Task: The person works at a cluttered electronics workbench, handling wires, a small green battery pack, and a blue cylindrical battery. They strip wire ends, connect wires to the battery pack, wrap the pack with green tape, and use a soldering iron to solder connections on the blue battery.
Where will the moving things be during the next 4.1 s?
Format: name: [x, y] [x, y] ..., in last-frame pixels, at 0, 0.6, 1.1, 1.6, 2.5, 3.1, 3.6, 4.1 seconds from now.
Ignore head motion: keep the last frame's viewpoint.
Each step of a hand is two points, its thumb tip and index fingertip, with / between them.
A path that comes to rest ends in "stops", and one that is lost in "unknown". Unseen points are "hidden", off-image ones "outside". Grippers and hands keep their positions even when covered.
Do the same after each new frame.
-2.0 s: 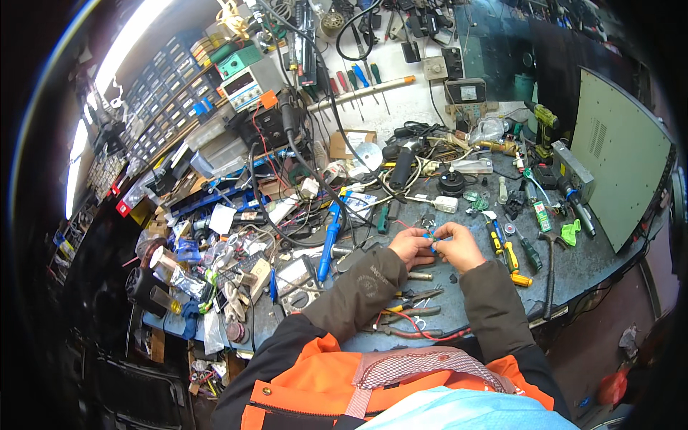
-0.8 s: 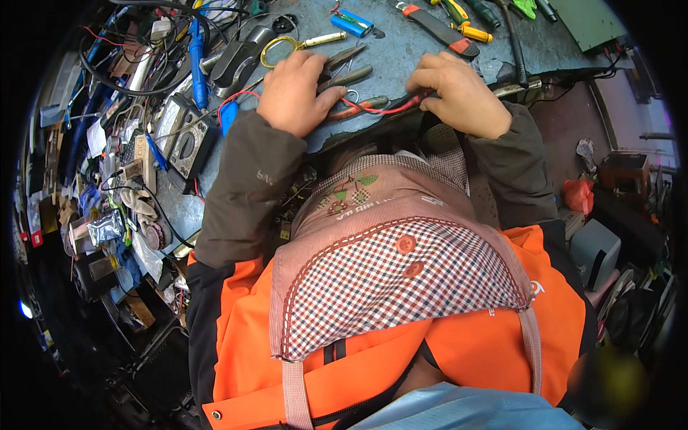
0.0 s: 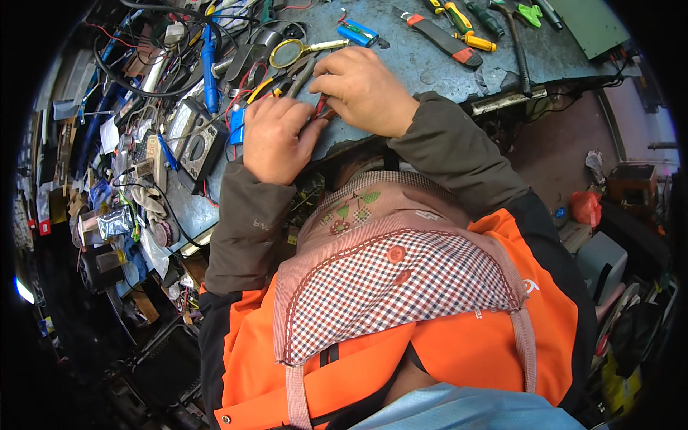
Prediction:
blue battery pack with green end and short lead: [357, 32] [355, 37] [380, 16] [380, 30] [382, 33] stops
red-handled long-nose pliers: [321, 107] [313, 122] stops
brown-handled pliers: [300, 82] [290, 97] stops
red and black multimeter probes: [324, 105] [301, 112] stops
left hand: [319, 120]/[309, 111] [213, 90]/[206, 84] [118, 27]/[103, 14] unknown
right hand: [332, 93]/[319, 87] [369, 53]/[377, 34] [392, 27]/[391, 23] [395, 45]/[393, 33] stops

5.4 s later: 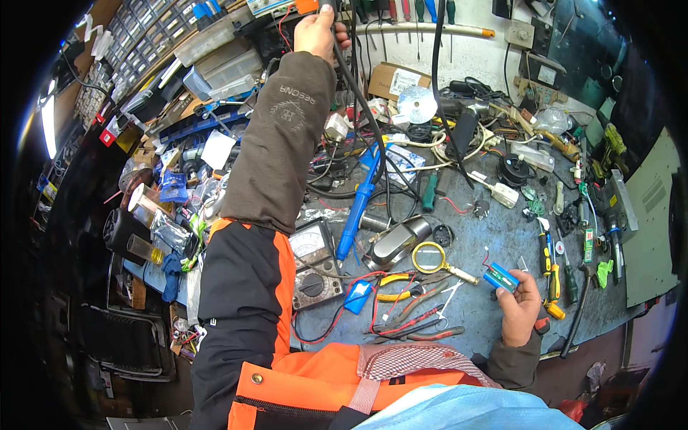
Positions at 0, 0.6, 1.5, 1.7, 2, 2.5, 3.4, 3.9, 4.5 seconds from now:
blue battery pack with green end and short lead: [501, 277] [423, 287] [330, 167] [340, 174] [338, 179] [341, 180] [335, 180] stops
black hot air gun with hose: [327, 13] [347, 137] [488, 168] [480, 174] [437, 188] [415, 204] [417, 206] [418, 201] [413, 206]
left hand: [324, 9]/[333, 19] [361, 209]/[379, 166] [331, 175]/[338, 166] [356, 183]/[349, 166] [351, 179]/[347, 165] [348, 187]/[344, 166] [350, 182]/[337, 164] [352, 182]/[337, 169] [353, 183]/[338, 170]
right hand: [500, 292]/[508, 274] [439, 303]/[435, 261] [452, 169]/[481, 137] [440, 170]/[474, 133] [422, 197]/[425, 163] [404, 213]/[399, 182] [395, 215]/[397, 187] [397, 212]/[400, 183] [395, 216]/[395, 188]

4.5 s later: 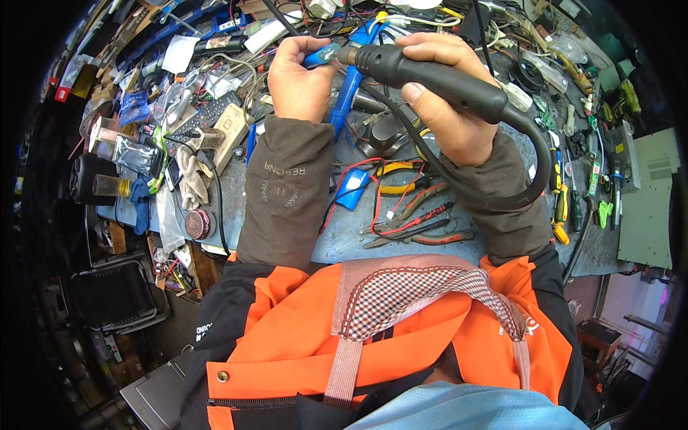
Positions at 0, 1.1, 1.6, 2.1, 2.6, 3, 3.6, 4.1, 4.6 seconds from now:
blue battery pack with green end and short lead: [320, 56] [335, 50] [361, 86] [365, 89] [366, 86] [357, 80] [316, 53] [314, 59] [316, 61]
black hot air gun with hose: [430, 77] [439, 61] [427, 64] [423, 68] [419, 65] [424, 61] [444, 75] [445, 56] [444, 58]
left hand: [342, 57]/[324, 42] [355, 59]/[343, 53] [392, 105]/[386, 86] [393, 110]/[387, 89] [393, 107]/[380, 89] [383, 93]/[373, 83] [330, 69]/[318, 58] [323, 74]/[313, 53] [326, 76]/[312, 50]
right hand: [408, 86]/[411, 50] [401, 84]/[412, 23] [395, 97]/[389, 44] [398, 88]/[386, 45] [388, 102]/[390, 44] [399, 80]/[399, 35] [427, 81]/[429, 45] [449, 50]/[426, 35] [449, 50]/[425, 35]

